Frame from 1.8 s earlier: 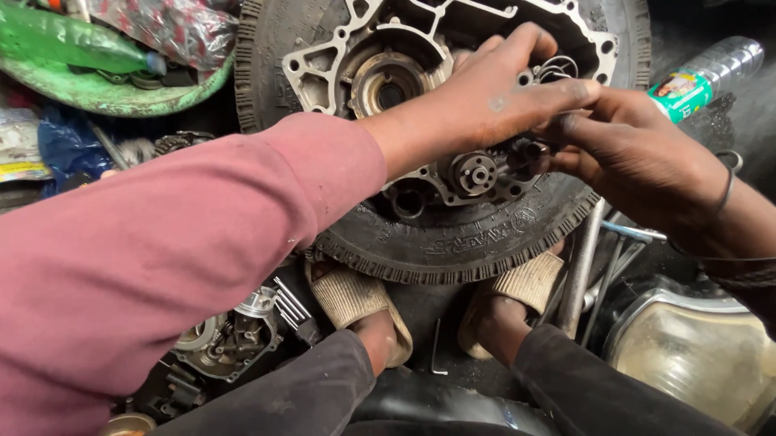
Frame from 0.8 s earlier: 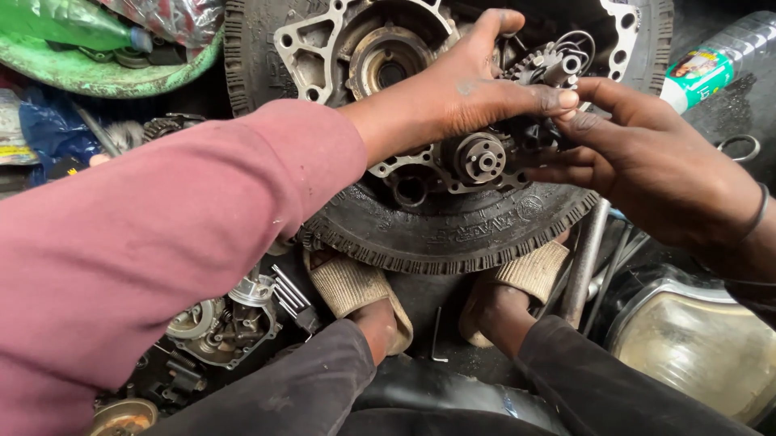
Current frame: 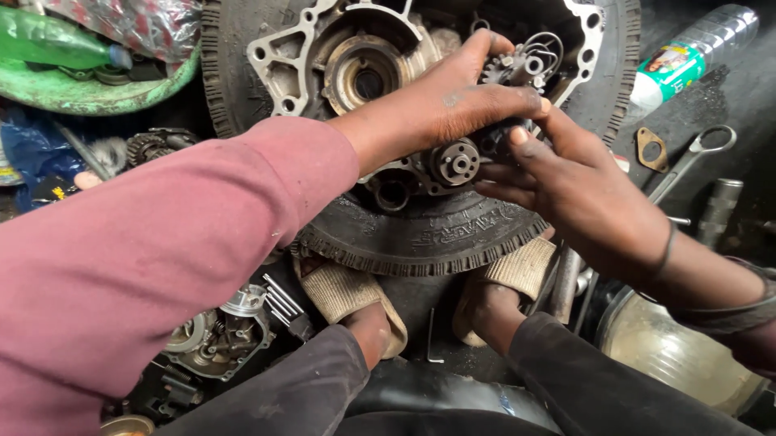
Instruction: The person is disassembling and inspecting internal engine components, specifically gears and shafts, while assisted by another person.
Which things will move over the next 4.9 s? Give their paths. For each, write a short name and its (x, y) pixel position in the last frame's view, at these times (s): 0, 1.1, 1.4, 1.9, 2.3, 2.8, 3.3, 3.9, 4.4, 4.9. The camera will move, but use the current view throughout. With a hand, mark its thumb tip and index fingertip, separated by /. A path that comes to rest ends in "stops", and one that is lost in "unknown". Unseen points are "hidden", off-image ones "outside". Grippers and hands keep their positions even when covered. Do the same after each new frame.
gear shaft assembly: (514, 70) (519, 61) (497, 57) (493, 65) (493, 61) (511, 71) (492, 85) (484, 73) (468, 106) (485, 108)
left hand: (541, 107)/(514, 51) (540, 90)/(483, 44) (534, 71)/(481, 38) (536, 81)/(496, 58) (526, 88)/(492, 38) (524, 99)/(487, 35) (515, 132)/(490, 40) (491, 119)/(490, 29) (464, 161)/(488, 68) (458, 129)/(513, 38)
right hand: (524, 130)/(498, 114) (529, 116)/(519, 98) (511, 109)/(499, 88) (507, 116)/(497, 90) (496, 119)/(497, 95) (547, 81)/(525, 79) (537, 94)/(523, 69) (527, 100)/(515, 60) (505, 120)/(497, 88) (516, 120)/(512, 85)

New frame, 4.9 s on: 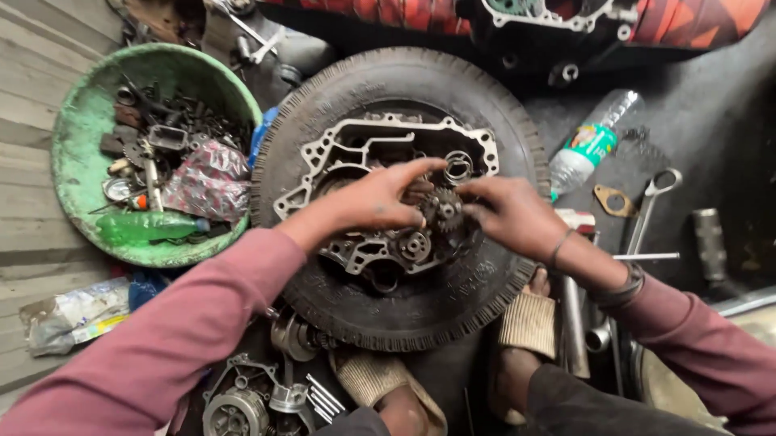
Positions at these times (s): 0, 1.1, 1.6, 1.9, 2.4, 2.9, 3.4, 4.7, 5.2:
metal shift fork: hidden hidden hidden hidden hidden (452, 237) (453, 255) (470, 261) (464, 261)
left hand: (422, 225)/(448, 165) (439, 215)/(441, 172) (430, 210)/(425, 183) (433, 210)/(426, 183) (431, 208)/(423, 192) (422, 209)/(426, 185) (426, 212)/(430, 185) (424, 210)/(425, 186) (408, 261)/(421, 208)
right hand: (466, 213)/(459, 191) (457, 231)/(458, 186) (468, 227)/(455, 179) (468, 234)/(441, 174) (460, 226)/(450, 179) (442, 261)/(437, 233) (478, 284)/(460, 258) (447, 261)/(468, 264) (445, 273)/(456, 261)

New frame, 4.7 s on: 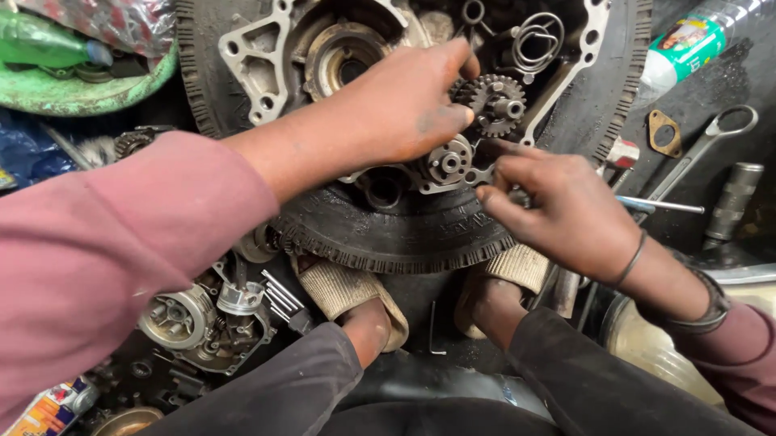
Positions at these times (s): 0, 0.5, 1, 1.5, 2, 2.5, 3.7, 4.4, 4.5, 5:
gear shaft assembly: (496, 104) (490, 110) (490, 110) (490, 110) (490, 110) (490, 110) (496, 122) (485, 117) (483, 115) (515, 93)
metal shift fork: (517, 196) (513, 198) (573, 181) (535, 215) (522, 208) (590, 200) (541, 154) (540, 146) (543, 145) (621, 146)
cylindrical shift drum: (447, 160) (447, 160) (443, 167) (448, 138) (444, 151) hidden (418, 182) stops
left hand: (462, 112)/(466, 69) (445, 203)/(481, 121) (461, 200)/(477, 105) (433, 198)/(484, 137) (450, 201)/(491, 147) (461, 206)/(494, 117) (501, 104)/(514, 71) (485, 103)/(512, 70) (484, 98)/(517, 64) (532, 79)/(590, 18)
right hand: (485, 192)/(511, 198) (484, 213)/(498, 195) (573, 198)/(551, 166) (511, 214)/(499, 145) (504, 217)/(489, 147) (575, 222)/(551, 181) (545, 184)/(572, 158) (533, 175)/(557, 151) (539, 174)/(565, 150) (624, 189)/(647, 161)

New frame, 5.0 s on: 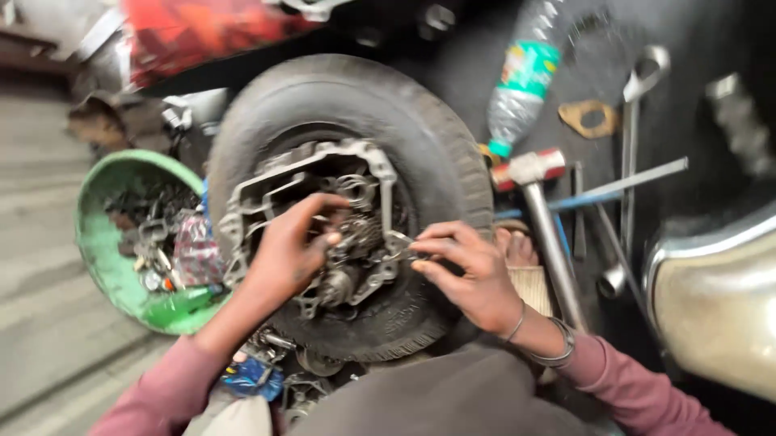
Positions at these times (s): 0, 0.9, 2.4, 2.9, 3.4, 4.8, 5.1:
gear shaft assembly: (358, 236) (387, 226) (340, 257) (341, 244) (349, 246) (334, 246) (334, 246)
metal shift fork: (399, 247) (421, 203) hidden hidden hidden (368, 256) (368, 256)
silver crankcase half: (315, 218) (315, 218) (315, 218) (315, 218) (315, 218) (315, 218) (336, 229)
left hand: (338, 239)/(343, 205) (365, 237)/(372, 212) (328, 258)/(350, 238) (334, 252)/(350, 235) (338, 257)/(346, 237) (338, 301)/(331, 298) (343, 305)/(333, 302)
right hand: (422, 266)/(421, 247) (439, 238)/(432, 216) unknown

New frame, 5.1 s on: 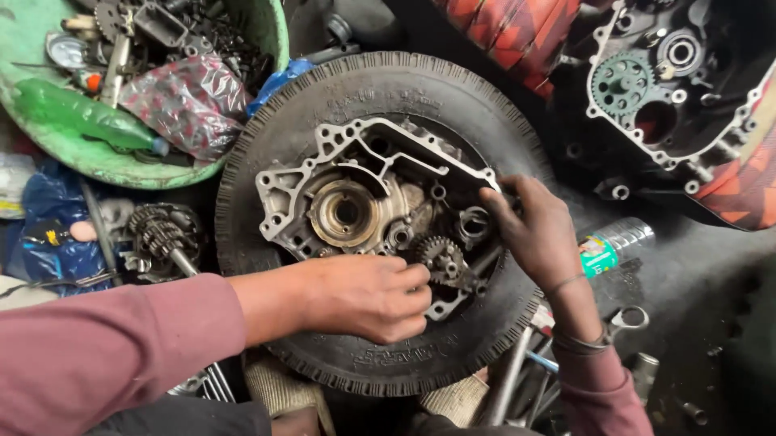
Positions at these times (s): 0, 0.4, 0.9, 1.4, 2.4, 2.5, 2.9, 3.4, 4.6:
gear shaft assembly: (439, 260) (439, 260) (448, 305) (435, 294) (470, 268) (470, 269) (481, 271) (483, 281) (424, 267)
metal shift fork: (468, 281) (468, 281) (468, 281) (447, 317) (510, 295) (509, 292) (504, 299) (471, 315) (408, 296)
silver crankcase half: (386, 216) (406, 227) (405, 234) (416, 245) stops
cylindrical shift drum: hidden hidden hidden hidden (432, 287) (432, 287) (432, 287) hidden (386, 290)
left hand: (395, 317)/(391, 309) (392, 316)/(410, 303) (420, 311)/(474, 267) (425, 312)/(447, 272) (463, 284)/(498, 254) (461, 286)/(500, 254) (471, 288)/(512, 260) (461, 289)/(514, 264) (370, 308)/(407, 279)
right hand: (484, 194)/(501, 182) (503, 224)/(514, 222) (501, 273)/(522, 255) (449, 323)/(461, 311) (511, 320)/(522, 303) (508, 317)/(523, 300) (498, 319)/(523, 299) (468, 330)/(485, 318) (413, 311)/(413, 292)

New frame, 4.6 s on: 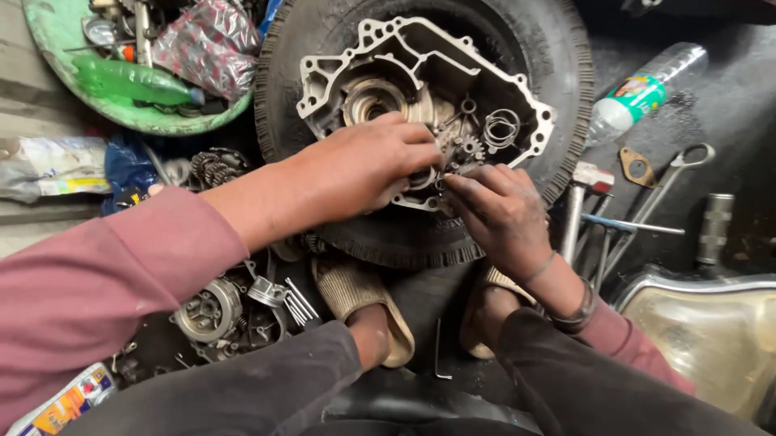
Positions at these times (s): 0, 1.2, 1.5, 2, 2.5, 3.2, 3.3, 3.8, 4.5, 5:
left hand: (406, 198)/(442, 158) (421, 173)/(432, 128) (413, 182)/(441, 154) (423, 176)/(432, 152) (440, 164)/(448, 118) (431, 188)/(448, 159) (435, 190)/(448, 153) (417, 184)/(445, 165) (427, 151)/(414, 149) (432, 162)/(434, 133)

